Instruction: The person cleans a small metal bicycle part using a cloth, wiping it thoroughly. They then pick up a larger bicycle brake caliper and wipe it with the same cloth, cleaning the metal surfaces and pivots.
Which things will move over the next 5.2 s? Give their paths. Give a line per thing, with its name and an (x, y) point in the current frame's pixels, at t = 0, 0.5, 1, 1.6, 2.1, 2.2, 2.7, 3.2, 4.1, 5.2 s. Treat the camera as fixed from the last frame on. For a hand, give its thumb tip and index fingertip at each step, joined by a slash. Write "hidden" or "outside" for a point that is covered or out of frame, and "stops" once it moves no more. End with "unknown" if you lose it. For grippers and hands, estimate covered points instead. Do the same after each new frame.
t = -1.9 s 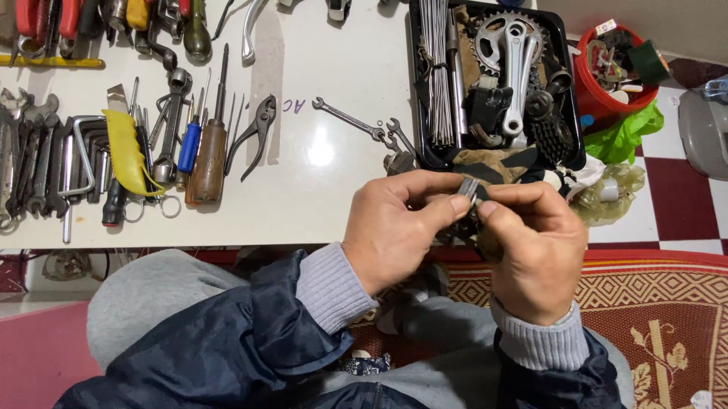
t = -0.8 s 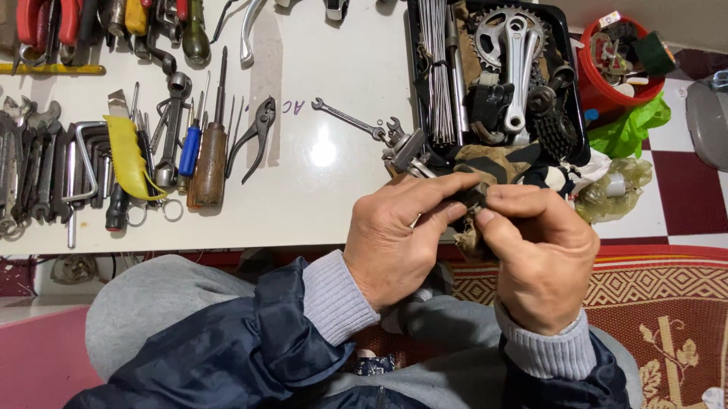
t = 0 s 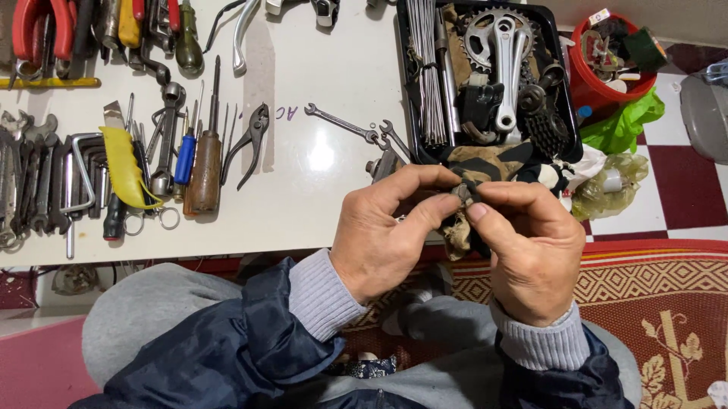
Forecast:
silver bicycle brake caliper: (421, 186) (423, 190) (423, 184) (432, 170) (436, 173) (451, 183) (470, 201) (466, 211) (483, 223) (478, 200)
black and tan patterned cloth: (483, 180) (479, 181) (483, 177) (490, 174) (488, 174) (485, 178) (501, 188) stops
left hand: (454, 201)/(458, 181) (453, 210)/(459, 205) (455, 208)/(458, 199) (450, 216)/(452, 172) (444, 218)/(452, 173) (446, 218)/(450, 174) (438, 220)/(456, 180) (432, 221)/(459, 186) (461, 246)/(470, 221) (469, 215)/(463, 181)
right hand: (474, 207)/(487, 191) (475, 205)/(479, 202) (475, 205)/(483, 201) (470, 206)/(480, 200) (466, 204)/(475, 196) (482, 201)/(488, 185) (550, 182)/(555, 168) (543, 179)/(543, 167) (552, 181)/(560, 168) (543, 184)/(552, 173)

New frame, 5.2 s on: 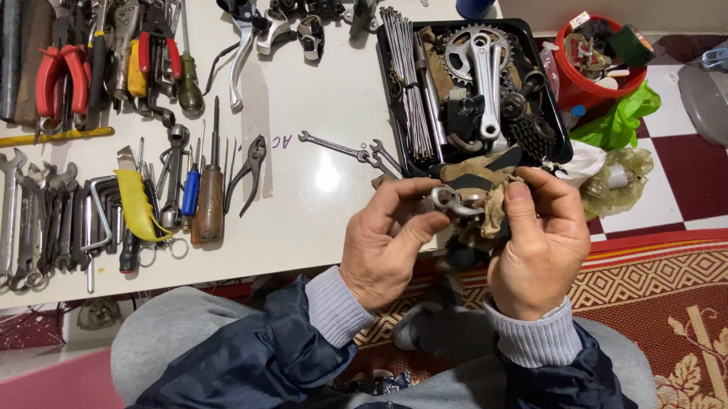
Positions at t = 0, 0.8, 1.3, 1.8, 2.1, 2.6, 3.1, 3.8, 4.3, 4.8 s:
silver bicycle brake caliper: (450, 204) (453, 205) (447, 203) (438, 212) (435, 214) (407, 196) (437, 217) (437, 214) (442, 207) (440, 205)
black and tan patterned cloth: (483, 193) (490, 195) (480, 188) (473, 184) (468, 181) (475, 179) (476, 186) (482, 186) (463, 196) (461, 197)
left hand: (442, 220)/(437, 189) (430, 198)/(448, 183) (440, 204)/(448, 182) (438, 203)/(448, 190) (437, 207)/(449, 193) (435, 208)/(442, 183) (429, 205)/(448, 187) (425, 195)/(437, 165) (422, 207)/(422, 198) (417, 197)/(409, 158)
right hand: (517, 185)/(524, 174) (537, 176)/(540, 166) (478, 206)/(499, 185) (452, 211)/(452, 198) (450, 213)/(450, 198) (455, 213)/(454, 202) (444, 237)/(450, 198) (454, 219)/(454, 199) (473, 204)/(472, 188) (466, 205)/(462, 188)

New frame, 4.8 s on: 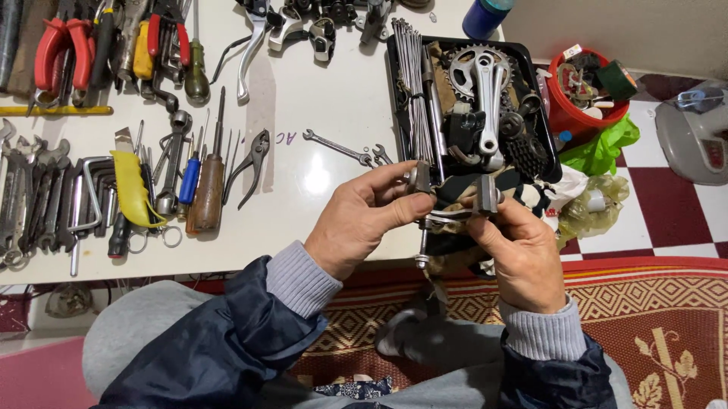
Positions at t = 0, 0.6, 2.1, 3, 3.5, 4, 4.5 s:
silver bicycle brake caliper: (447, 210) (448, 216) (420, 197) (368, 167) (310, 118) (326, 66) (338, 68)
black and tan patterned cloth: (466, 204) (465, 204) (486, 198) (475, 219) (479, 218) (484, 201) (482, 191)
left hand: (429, 200)/(420, 163) (432, 204)/(426, 159) (446, 222)/(444, 192) (374, 183)/(375, 154) (325, 167)/(321, 175) (306, 116)/(305, 121) (299, 113)/(302, 110)
right hand: (471, 212)/(468, 196) (471, 225)/(477, 183) (464, 220)/(471, 208) (505, 189)/(522, 183) (492, 204)/(505, 201) (482, 204)/(492, 197) (472, 203)/(480, 195)

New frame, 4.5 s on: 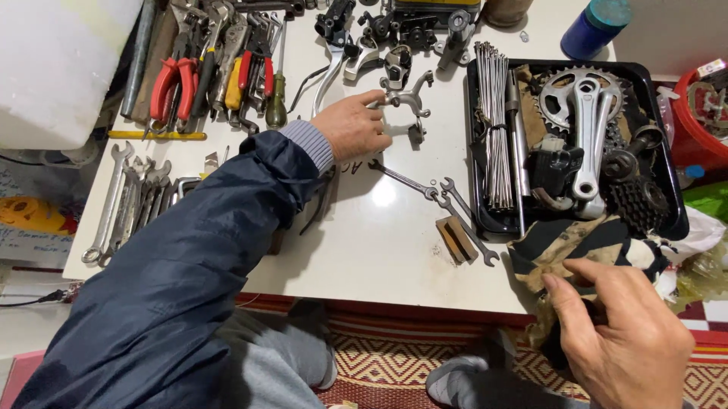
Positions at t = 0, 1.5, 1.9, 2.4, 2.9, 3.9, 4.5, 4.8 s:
black and tan patterned cloth: (569, 259) (578, 258) (577, 259) (571, 267) (567, 275) (569, 271) (549, 262) (556, 247)
small metal washer: (433, 182) hidden hidden hidden (480, 187) hidden hidden hidden
left hand: (367, 145)/(370, 142) (428, 201)/(431, 191) (435, 194)/(433, 192) (431, 184)/(422, 182) (478, 179)/(477, 189) (537, 283)/(541, 288) (524, 278)/(533, 279) (528, 265)/(538, 270)
right hand: (554, 272)/(566, 264) (514, 259)/(529, 249) (514, 261)/(534, 250) (512, 306)/(544, 281) (595, 265)/(610, 255) (568, 287)/(559, 285) (555, 277)/(550, 280) (560, 276)/(571, 256)

